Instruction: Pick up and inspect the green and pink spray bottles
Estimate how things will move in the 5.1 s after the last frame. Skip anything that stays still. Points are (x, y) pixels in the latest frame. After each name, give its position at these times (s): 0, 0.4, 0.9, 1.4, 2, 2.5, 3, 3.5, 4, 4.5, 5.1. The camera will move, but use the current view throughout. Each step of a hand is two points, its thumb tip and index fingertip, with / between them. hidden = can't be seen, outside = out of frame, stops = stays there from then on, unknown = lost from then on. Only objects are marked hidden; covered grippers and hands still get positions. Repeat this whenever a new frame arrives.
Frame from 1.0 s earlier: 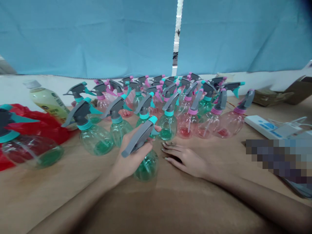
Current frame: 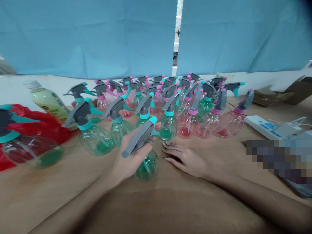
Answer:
green spray bottle with grey and teal trigger: (144, 152) (144, 152) (144, 153) (144, 153) (144, 153) (144, 152) (144, 153) (145, 153) (147, 154) (144, 155) (64, 179)
left hand: (151, 143)/(159, 126) (150, 143)/(160, 127) (150, 141)/(159, 131) (149, 142)/(157, 138) (151, 141)/(159, 128) (151, 141)/(159, 128) (150, 143)/(155, 141) (154, 139)/(158, 130) (161, 143)/(154, 124) (154, 163)/(145, 141) (78, 187)/(68, 168)
right hand: (168, 161)/(161, 152) (168, 161)/(161, 152) (169, 161)/(161, 152) (169, 160)/(161, 152) (168, 161)/(161, 152) (168, 161)/(161, 152) (168, 160)/(161, 152) (168, 160)/(161, 151) (168, 159)/(161, 151) (170, 163)/(162, 154) (147, 178)/(141, 169)

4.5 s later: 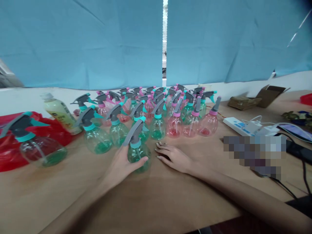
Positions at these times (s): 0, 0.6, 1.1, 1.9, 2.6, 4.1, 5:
green spray bottle with grey and teal trigger: (137, 149) (74, 169) (62, 153) (68, 143) (69, 138) stops
green spray bottle with grey and teal trigger: (95, 133) (95, 133) (95, 133) (94, 138) (87, 153) (142, 147) (139, 146)
left hand: (145, 155)/(139, 139) (84, 175)/(75, 162) (68, 159)/(60, 147) (73, 147)/(69, 135) unknown
right hand: (160, 158)/(154, 151) (141, 170)/(136, 164) (103, 155)/(105, 141) (87, 146)/(103, 128) (81, 167)/(96, 143) (160, 161)/(156, 149) (157, 154)/(152, 150)

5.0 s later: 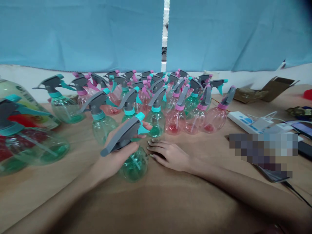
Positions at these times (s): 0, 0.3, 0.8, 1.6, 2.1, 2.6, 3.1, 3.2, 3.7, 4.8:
green spray bottle with grey and teal trigger: (130, 152) (125, 147) (127, 148) (126, 149) stops
left hand: (140, 140)/(145, 136) (136, 138)/(144, 126) (135, 139)/(142, 138) (134, 140)/(142, 125) (133, 141)/(141, 133) (135, 138)/(142, 128) stops

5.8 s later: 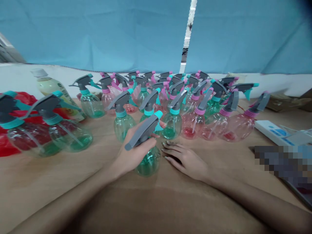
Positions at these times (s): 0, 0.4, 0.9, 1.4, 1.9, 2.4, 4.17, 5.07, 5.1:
left hand: (155, 137)/(165, 128) (154, 140)/(159, 142) (153, 142)/(161, 137) (155, 143)/(167, 126) (154, 142)/(165, 125) (154, 141)/(165, 124) unknown

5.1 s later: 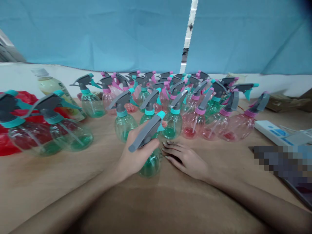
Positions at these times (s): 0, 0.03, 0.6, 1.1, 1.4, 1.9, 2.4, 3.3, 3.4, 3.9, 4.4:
left hand: (155, 139)/(166, 125) (155, 139)/(166, 125) (156, 139)/(165, 123) (155, 140)/(164, 123) (155, 139)/(164, 126) (158, 138)/(168, 126) (154, 139)/(163, 133) (155, 140)/(161, 135) (155, 139)/(163, 135) (156, 140)/(164, 136) (156, 141)/(167, 129)

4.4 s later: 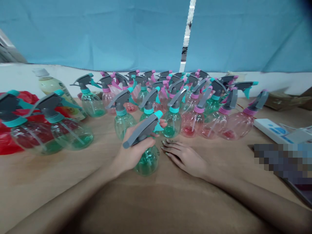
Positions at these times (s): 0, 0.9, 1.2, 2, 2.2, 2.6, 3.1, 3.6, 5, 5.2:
green spray bottle with grey and teal trigger: (145, 147) (146, 146) (146, 146) (150, 145) (150, 145) (152, 152) (91, 152) (92, 134) (81, 133) (81, 133)
green spray bottle with grey and teal trigger: (124, 118) (124, 118) (124, 118) (124, 118) (124, 118) (124, 118) (124, 118) (126, 123) (122, 152) (120, 174)
left hand: (155, 139)/(165, 127) (154, 137)/(163, 134) (155, 137)/(163, 132) (164, 134)/(160, 127) (162, 139)/(157, 130) (157, 162)/(150, 138) (100, 159)/(91, 142) (100, 140)/(90, 123) (102, 163)/(93, 126) (128, 175)/(122, 129)
right hand: (169, 156)/(160, 151) (169, 156)/(160, 151) (169, 156)/(160, 151) (168, 155)/(161, 151) (168, 155)/(161, 150) (169, 156)/(162, 151) (142, 145)/(143, 134) (117, 135)/(132, 114) (107, 171)/(123, 140) (105, 205)/(125, 160)

